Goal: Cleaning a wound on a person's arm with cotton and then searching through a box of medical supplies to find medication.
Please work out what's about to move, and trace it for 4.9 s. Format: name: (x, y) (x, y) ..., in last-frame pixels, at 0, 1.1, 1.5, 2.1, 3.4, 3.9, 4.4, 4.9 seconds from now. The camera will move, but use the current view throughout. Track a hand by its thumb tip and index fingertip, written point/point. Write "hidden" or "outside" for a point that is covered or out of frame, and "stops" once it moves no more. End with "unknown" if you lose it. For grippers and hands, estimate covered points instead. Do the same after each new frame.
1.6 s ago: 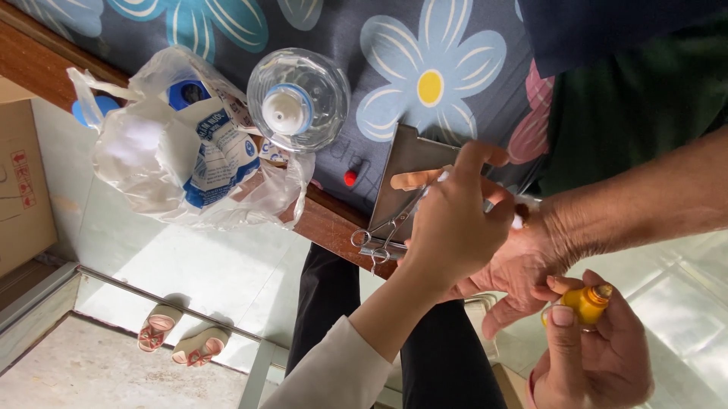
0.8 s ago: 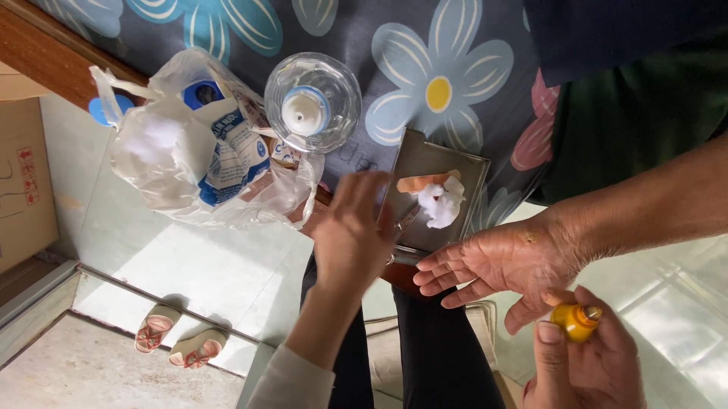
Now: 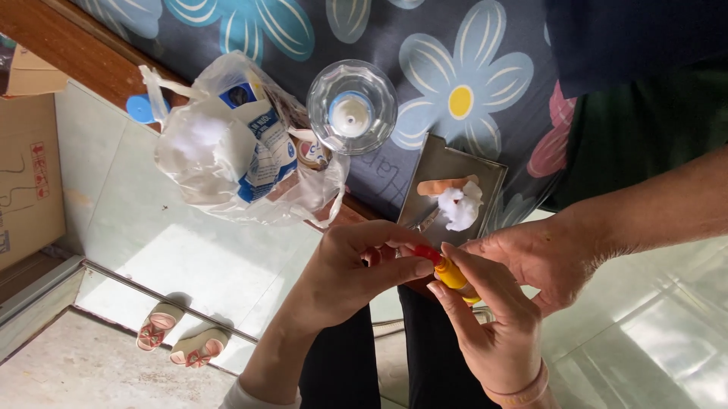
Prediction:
small yellow bottle: (454, 276) (363, 273) (285, 165) hidden hidden hidden hidden hidden
small red cap: (425, 253) (262, 260) hidden hidden hidden hidden hidden hidden
white ointment tube: hidden hidden hidden hidden hidden (198, 135) (217, 156) (325, 304)
open pack of cotton wool: (225, 145) (225, 145) (225, 145) (273, 165) (269, 158) (261, 130) stops
translucent plastic supply bag: (247, 151) (247, 151) (247, 151) (264, 147) (251, 152) stops
left hand: (429, 263)/(433, 253) (307, 264)/(310, 250) (263, 184)/(256, 171) (247, 178)/(249, 164) (208, 149)/(194, 152) (197, 170)/(201, 149) (216, 192)/(219, 178) (302, 310)/(315, 283)
right hand: (434, 288)/(451, 249) (346, 287)/(347, 253) (298, 233)/(319, 177) (306, 221)/(326, 186) (286, 209)/(309, 197) (214, 214)/(217, 188) (190, 175)/(216, 191) (333, 320)/(329, 333)

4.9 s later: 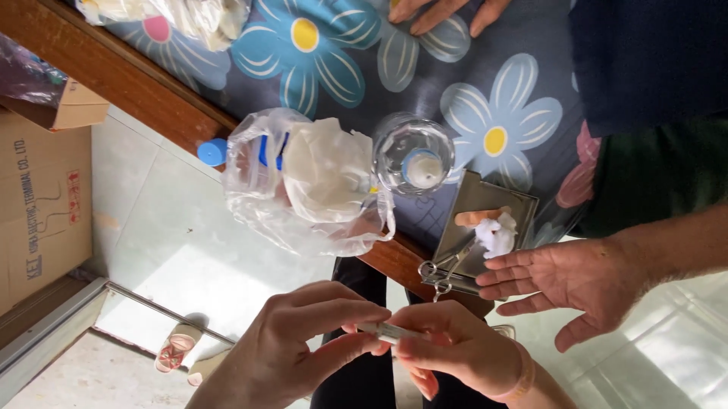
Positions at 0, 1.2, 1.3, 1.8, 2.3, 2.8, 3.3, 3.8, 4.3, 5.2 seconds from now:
white ointment tube: (392, 332) (511, 328) (512, 330) (527, 323) (557, 326) (551, 318) (571, 267) (578, 263) (586, 266) (574, 262)
tiny white tube cap: (366, 327) (481, 329) (489, 329) (509, 319) hidden hidden hidden hidden hidden hidden
left hand: (379, 339)/(390, 315) (491, 313)/(478, 339) (489, 308)/(471, 345) (523, 326)/(518, 312) (533, 332)/(541, 328) (553, 322)/(547, 311) (603, 272)/(577, 271) (607, 263)/(573, 271) (616, 265)/(585, 272) (605, 260)/(582, 269)
right hand: (397, 346)/(389, 357) (508, 334)/(512, 312) (510, 333)/(516, 312) (523, 327)/(533, 310) (552, 342)/(541, 318) (572, 320)/(562, 316) (657, 276)/(679, 277) (623, 266)/(582, 244) (616, 265)/(597, 245) (621, 265)/(597, 243)

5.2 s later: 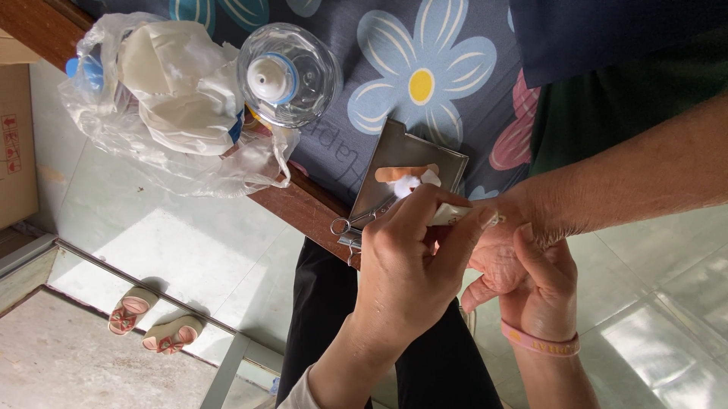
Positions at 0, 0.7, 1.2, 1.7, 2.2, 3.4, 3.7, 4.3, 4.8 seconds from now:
white ointment tube: (452, 212) (412, 221) (460, 224) (474, 223) (474, 224) (479, 232) (479, 230) (445, 208) (475, 301)
left hand: (483, 210)/(462, 222) (433, 214)/(415, 221) (492, 219)/(470, 226) (501, 218)/(482, 224) (496, 221)/(482, 223) (505, 226)/(490, 237) (500, 223)/(489, 231) (452, 199)/(451, 192) (453, 269)/(433, 304)
right hand: (526, 228)/(510, 205) (519, 237)/(476, 216) (531, 232)/(506, 213) (531, 232)/(515, 212) (532, 235)/(519, 214) (534, 238)/(519, 218) (533, 236)/(514, 216) (536, 248)/(525, 216) (453, 303)/(464, 275)

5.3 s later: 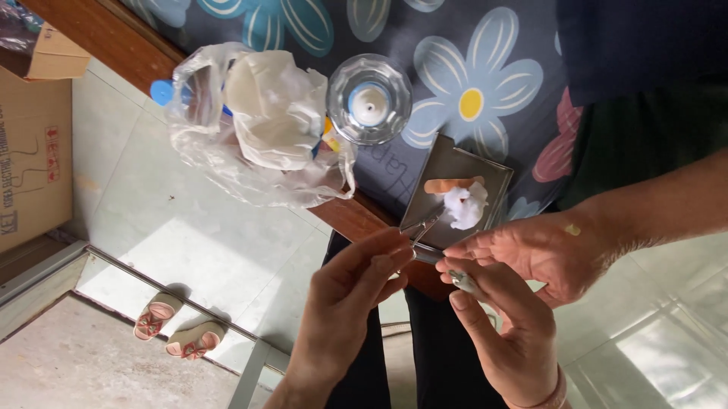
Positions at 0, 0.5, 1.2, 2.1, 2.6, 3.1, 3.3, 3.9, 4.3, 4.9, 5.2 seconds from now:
white ointment tube: (470, 286) (410, 294) (396, 292) (342, 304) hidden hidden hidden hidden hidden hidden hidden
translucent plastic supply bag: (259, 131) (259, 131) (259, 131) (259, 131) (267, 122) (244, 126) (240, 120) (221, 87) stops
sheet of wrapped bandages: hidden hidden hidden hidden hidden hidden hidden (256, 133) (224, 164) (212, 146) (201, 145)
left hand: (385, 259)/(399, 240) (367, 261)/(387, 254) (369, 285)/(378, 271) (292, 272)/(303, 276) (249, 131)/(240, 141) (232, 162)/(220, 158) (305, 170)/(283, 192) (252, 180)/(239, 171) (242, 178)/(252, 155) (264, 187)/(219, 135) (262, 182)/(227, 145)
right hand: (457, 296)/(452, 264) (403, 307)/(394, 275) (387, 302)/(379, 301) (357, 286)/(336, 331) (342, 165)/(369, 159) (338, 184)/(335, 189) (336, 188)/(333, 187) (351, 191)/(368, 163) (300, 181)/(295, 163) (298, 170)/(300, 173) (296, 174)/(298, 176)

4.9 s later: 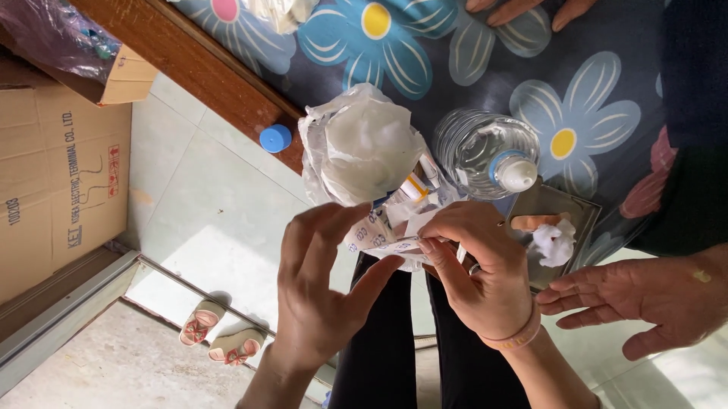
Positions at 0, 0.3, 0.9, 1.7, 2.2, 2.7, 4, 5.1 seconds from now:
blue bottle cap: (274, 137) (274, 137) (274, 137) (273, 131) (370, 149) (494, 172) (511, 180) (510, 179)
sheet of wrapped bandages: (381, 236) (374, 237) (376, 232) (371, 222) stops
left hand: (395, 255)/(363, 211) (390, 248)/(365, 217) (385, 229)/(352, 207) (287, 150)/(273, 124) (508, 169)/(523, 173) (490, 185)/(519, 175) (500, 175)/(517, 160) (373, 227)/(338, 200)
right hand: (426, 238)/(425, 239) (423, 241)/(424, 242) (415, 234)/(419, 240) (434, 230)/(436, 215) (508, 178)/(522, 145) (491, 171)/(515, 140) (477, 179)/(517, 139) (418, 237)/(423, 216)

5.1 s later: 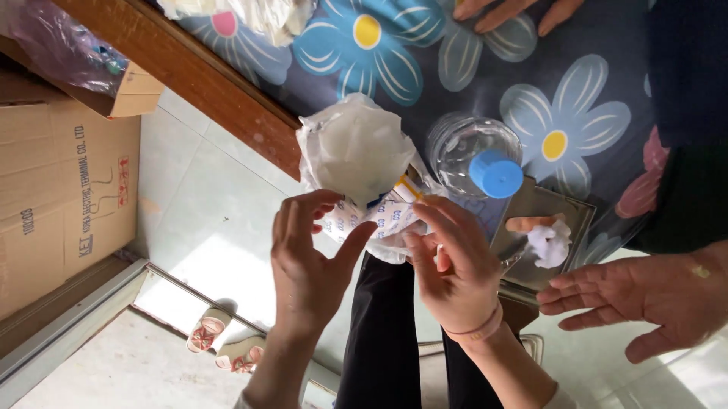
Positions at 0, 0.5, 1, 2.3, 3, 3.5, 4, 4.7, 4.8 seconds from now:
sheet of wrapped bandages: (373, 218) (363, 230) (379, 227) (413, 208) stops
single wrapped bandage: hidden hidden hidden hidden (484, 317) (471, 252) stops
single wrapped bandage: hidden hidden hidden hidden (494, 324) (517, 309) (542, 320) (523, 311) (525, 311)
left hand: (371, 225)/(337, 199) (363, 223)/(335, 204) (385, 227)/(380, 223) (419, 231)/(425, 231) (460, 274)/(453, 304) (430, 250)/(429, 246) (525, 327)/(526, 328) (575, 357)/(559, 350) (576, 359)/(561, 351)
right hand: (415, 234)/(419, 213) (391, 216)/(394, 215) (403, 221)/(404, 221) (449, 233)/(445, 240) (522, 287)/(507, 296) (549, 300)/(539, 306) (567, 330)/(583, 306) (552, 344)/(545, 332) (557, 345)/(546, 333)

